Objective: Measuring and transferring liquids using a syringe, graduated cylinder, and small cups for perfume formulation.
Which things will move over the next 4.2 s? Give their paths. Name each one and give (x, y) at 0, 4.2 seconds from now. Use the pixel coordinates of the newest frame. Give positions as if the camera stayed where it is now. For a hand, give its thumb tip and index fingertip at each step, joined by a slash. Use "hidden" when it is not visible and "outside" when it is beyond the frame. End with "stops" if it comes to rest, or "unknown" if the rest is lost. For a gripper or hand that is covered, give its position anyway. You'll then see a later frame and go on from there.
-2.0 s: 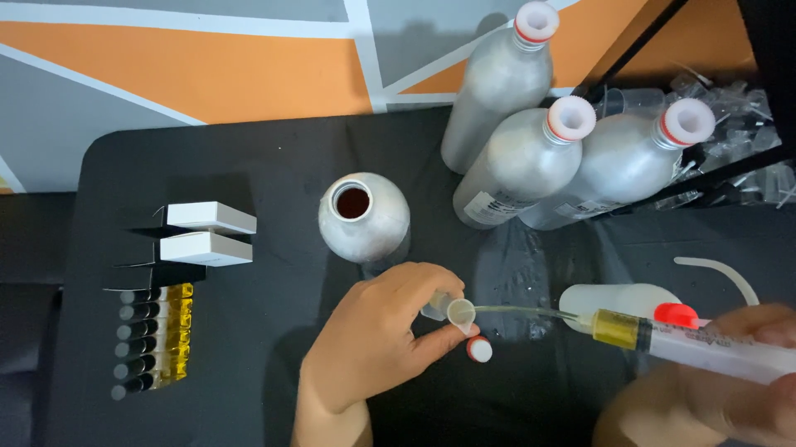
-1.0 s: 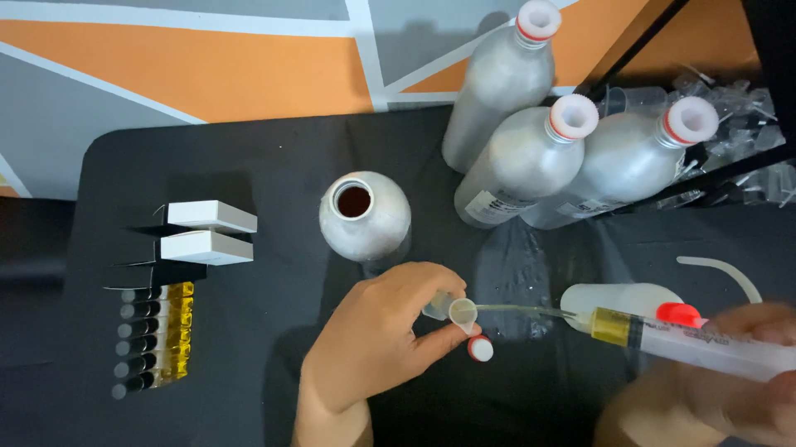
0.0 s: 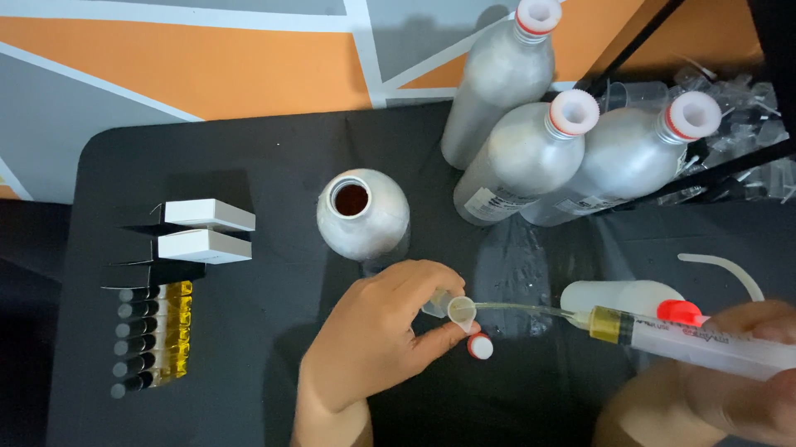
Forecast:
plastic syringe with tube tip: (687, 341) (671, 321)
right hand: outside/(762, 335) (733, 362)/(701, 324)

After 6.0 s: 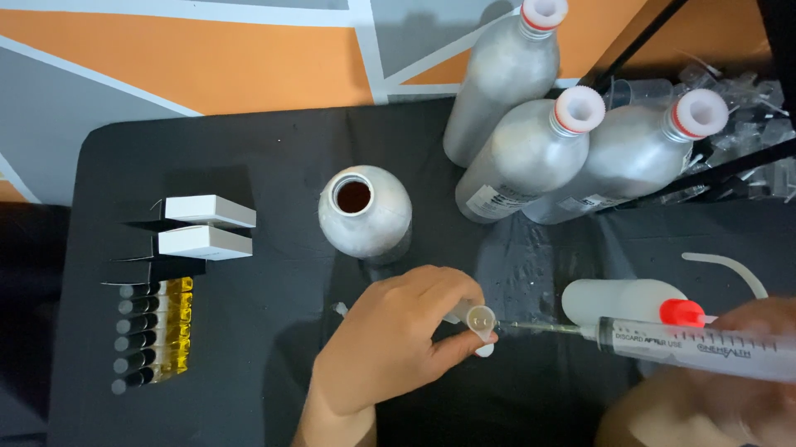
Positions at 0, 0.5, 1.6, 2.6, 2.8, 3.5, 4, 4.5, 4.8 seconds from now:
plastic syringe with tube tip: (696, 348) (660, 329) (654, 326) (652, 401) (641, 394) (623, 377) stops
plastic graduated cylinder: (468, 314) (451, 299) (446, 297) (514, 348) (516, 350) (512, 342) stops
left hand: (487, 338)/(474, 311) (472, 317)/(459, 299) (467, 316)/(453, 294) (523, 368)/(524, 342) (522, 367)/(530, 342) (513, 360)/(521, 333) stops
right hand: (777, 396)/(765, 358) (708, 332)/(712, 320) (695, 355)/(712, 320) outside/(717, 435) (737, 427)/(714, 392) (681, 428)/(763, 371) (662, 431)/(757, 405) (668, 426)/(736, 415) (669, 424)/(735, 427)

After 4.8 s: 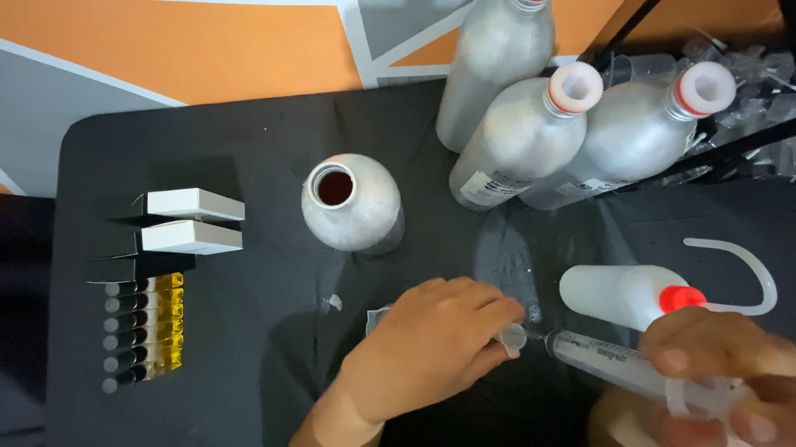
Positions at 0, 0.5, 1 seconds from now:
plastic syringe with tube tip: (624, 368) (674, 368) (711, 332)
plastic graduated cylinder: (504, 333) (478, 312) (463, 308)
left hand: (510, 351)/(516, 326) (485, 334)/(485, 310) (477, 331)/(466, 307)
right hand: (667, 415)/(735, 419) (777, 420)/(755, 365) (773, 330)/(774, 335)

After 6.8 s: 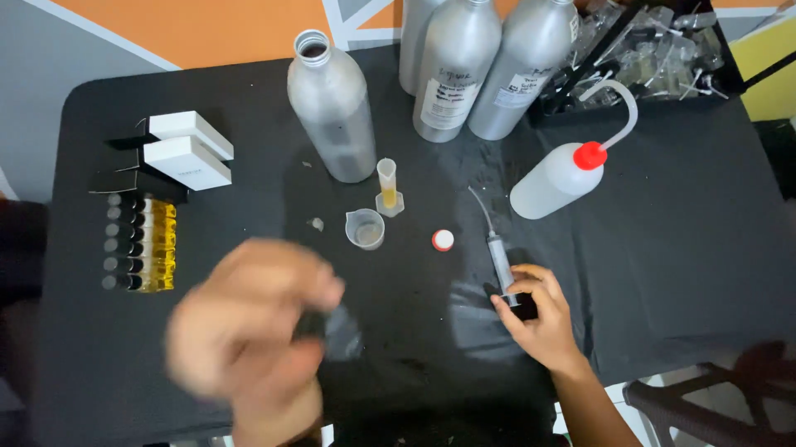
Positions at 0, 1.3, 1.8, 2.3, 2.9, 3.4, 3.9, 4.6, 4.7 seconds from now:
plastic graduated cylinder: (388, 187) (369, 208) (421, 222) (421, 232) (429, 231) (423, 221) stops
left hand: (301, 354)/(296, 331) (380, 251)/(336, 211) (370, 242)/(330, 207) (376, 257)/(319, 238) (424, 261)/(411, 218) (456, 291)/(423, 216) (452, 283)/(422, 211) stops
right hand: (497, 300)/(510, 294) (385, 215)/(395, 167) (422, 237)/(431, 217) (418, 262)/(428, 229) (420, 263)/(433, 214) (421, 263)/(444, 194) (433, 256)/(445, 193) stops

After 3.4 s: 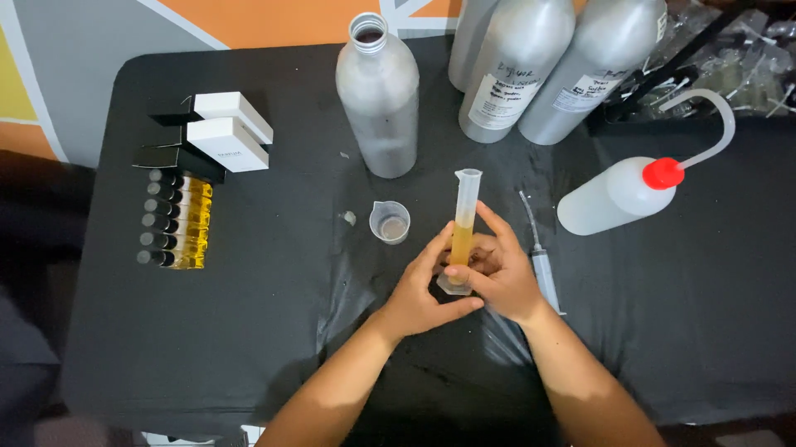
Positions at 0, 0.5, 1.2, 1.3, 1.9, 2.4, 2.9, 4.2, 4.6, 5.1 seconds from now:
plastic graduated cylinder: (463, 231) (461, 219) (458, 224) (461, 226) (462, 224) (463, 227) (458, 226) (451, 237) (454, 237) (518, 207)
left hand: (483, 305)/(454, 222) (479, 296)/(453, 216) (476, 292)/(452, 217) (480, 294)/(454, 217) (478, 294)/(452, 219) (478, 298)/(452, 223) (465, 276)/(449, 221) (456, 262)/(450, 221) (460, 264)/(451, 221) (441, 253)/(394, 233)
right hand: (448, 271)/(478, 200) (461, 265)/(480, 199) (457, 273)/(479, 199) (461, 268)/(480, 200) (463, 275)/(477, 205) (465, 271)/(476, 208) (457, 269)/(476, 212) (446, 257)/(451, 229) (447, 261)/(457, 228) (498, 227)/(514, 192)

